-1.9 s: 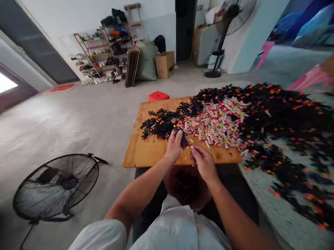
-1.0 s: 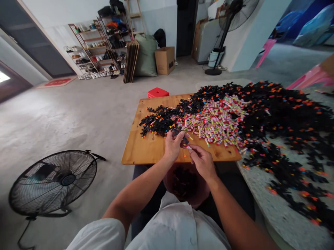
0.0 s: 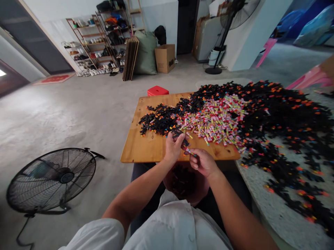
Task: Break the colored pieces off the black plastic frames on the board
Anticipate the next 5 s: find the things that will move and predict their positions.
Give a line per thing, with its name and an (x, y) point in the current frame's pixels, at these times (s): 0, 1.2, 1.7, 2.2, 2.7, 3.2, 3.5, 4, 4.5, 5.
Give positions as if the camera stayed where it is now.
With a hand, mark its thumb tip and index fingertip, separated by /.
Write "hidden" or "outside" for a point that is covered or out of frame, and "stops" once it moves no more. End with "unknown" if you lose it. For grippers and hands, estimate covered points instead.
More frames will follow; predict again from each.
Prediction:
black plastic frame: (181, 139) (177, 143) (175, 144) (175, 148) (179, 149) (189, 154) (188, 153) (189, 154) (189, 154) (187, 163)
pink and white tube piece: (188, 151) (186, 155) (186, 152) (186, 150) (189, 150) (193, 151) (195, 150) (195, 152) (195, 153) (193, 164)
left hand: (186, 132)/(180, 135) (180, 136)/(175, 139) (176, 138)/(176, 142) (182, 145)/(181, 149) (177, 141)/(180, 151) (188, 155)/(189, 153) (188, 155)/(188, 153) (193, 160)/(190, 155) (192, 160)/(192, 151) (193, 170)/(194, 161)
right hand: (190, 149)/(188, 153) (185, 152)/(187, 153) (187, 148)/(186, 144) (185, 155)/(180, 153) (186, 156)/(183, 154) (194, 150)/(191, 154) (199, 153)/(196, 143) (198, 155)/(193, 152) (196, 156)/(192, 152) (195, 165)/(191, 164)

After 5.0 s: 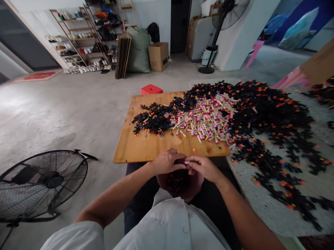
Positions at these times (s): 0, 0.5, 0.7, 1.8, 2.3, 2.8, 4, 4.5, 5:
black plastic frame: hidden hidden hidden (173, 142) (176, 148) (177, 150) hidden hidden hidden
pink and white tube piece: hidden hidden hidden (186, 137) (186, 143) (187, 147) hidden hidden hidden
left hand: (186, 168)/(187, 159) (161, 130)/(159, 125) (166, 130)/(164, 127) (179, 145)/(180, 142) (183, 151)/(183, 151) (183, 152)/(182, 152) (164, 130)/(163, 128) (165, 132)/(164, 129) (167, 132)/(165, 131)
right hand: (188, 163)/(185, 162) (190, 151)/(196, 158) (201, 137)/(202, 139) (186, 138)/(187, 139) (185, 143)/(184, 142) (185, 147)/(184, 146) (192, 141)/(194, 143) (185, 140)/(186, 141) (183, 141)/(183, 143)

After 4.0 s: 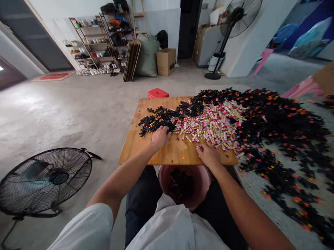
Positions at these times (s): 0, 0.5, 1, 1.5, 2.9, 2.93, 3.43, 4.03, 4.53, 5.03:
black plastic frame: hidden hidden (172, 132) (183, 148) (189, 152) (189, 152) (184, 152) (186, 154) hidden hidden
pink and white tube piece: hidden (193, 145) (190, 147) (192, 146) (193, 152) (193, 152) (194, 153) (193, 154) (188, 181) hidden
left hand: (170, 134)/(169, 132) (171, 136)/(170, 133) (173, 136)/(171, 135) (189, 150)/(191, 151) (190, 155)/(191, 151) (190, 155)/(192, 151) (192, 158)/(194, 153) (192, 158)/(192, 155) (179, 152)/(180, 150) (170, 136)/(170, 133)
right hand: (199, 147)/(200, 148) (192, 145)/(192, 147) (190, 146)/(189, 148) (193, 146)/(191, 146) (193, 150)/(193, 153) (193, 151)/(193, 153) (194, 154)/(191, 153) (194, 156)/(191, 155) (187, 173)/(188, 177) unknown

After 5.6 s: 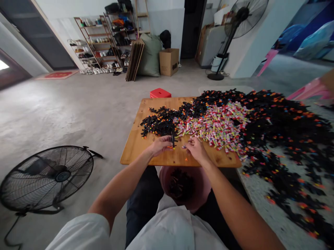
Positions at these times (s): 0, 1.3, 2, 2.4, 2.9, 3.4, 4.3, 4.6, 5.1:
black plastic frame: (173, 138) (181, 144) (181, 148) (184, 150) (184, 153) (185, 155) (184, 157) (182, 160) (179, 162)
pink and white tube piece: (186, 146) (191, 144) (191, 148) (192, 148) (193, 151) (193, 152) (193, 156) (192, 159) (188, 161)
left hand: (173, 146)/(176, 139) (186, 147)/(188, 147) (185, 152)/(189, 148) (186, 153)/(190, 147) (189, 157)/(192, 151) (190, 158)/(191, 150) (191, 161)/(192, 156) (189, 164)/(191, 160) (185, 166)/(185, 163)
right hand: (183, 144)/(186, 141) (194, 145)/(197, 143) (193, 147)/(194, 147) (196, 146)/(197, 146) (197, 150)/(198, 149) (196, 153)/(199, 152) (197, 158)/(198, 158) (195, 160)/(196, 161) (190, 162)/(189, 161)

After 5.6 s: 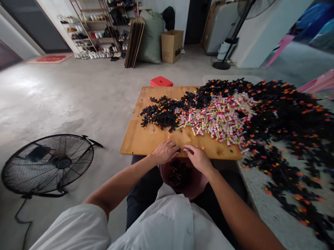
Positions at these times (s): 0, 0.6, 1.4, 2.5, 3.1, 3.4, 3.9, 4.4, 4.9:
pink and white tube piece: hidden hidden hidden hidden (190, 139) (190, 140) (189, 138) (186, 141) (184, 143)
left hand: (179, 153)/(180, 150) (177, 151)/(178, 150) (178, 151)/(179, 150) (174, 127)/(174, 126) (175, 135)/(173, 133) (176, 132)/(173, 132) (180, 124)/(182, 127) (177, 123)/(180, 129) (176, 124)/(177, 131)
right hand: (186, 151)/(182, 147) (185, 149)/(183, 149) (182, 149)/(181, 151) (196, 129)/(200, 127) (195, 140)/(194, 138) (192, 139)/(194, 139) (191, 141)/(191, 140) (188, 145)/(185, 142) (185, 147)/(183, 144)

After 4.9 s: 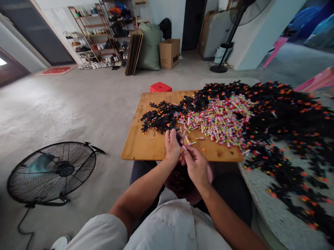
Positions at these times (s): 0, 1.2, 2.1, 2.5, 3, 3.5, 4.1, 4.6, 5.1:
black plastic frame: hidden (175, 125) (177, 134) (178, 134) (179, 135) (180, 136) (173, 140) hidden hidden
pink and white tube piece: hidden (188, 140) (187, 140) (184, 145) (184, 145) (186, 145) (179, 147) hidden hidden
left hand: (174, 128)/(176, 135) (175, 130)/(176, 130) (174, 123)/(173, 128) (174, 121)/(174, 128) (174, 122)/(174, 129) (175, 123)/(175, 129) (170, 129)/(169, 135) (172, 128)/(172, 127) (178, 121)/(176, 124)
right hand: (184, 151)/(182, 148) (190, 143)/(190, 143) (186, 143)/(186, 143) (184, 146)/(184, 148) (186, 146)/(186, 148) (188, 146)/(187, 146) (183, 147)/(181, 150) (186, 137)/(186, 137) (186, 139)/(186, 140)

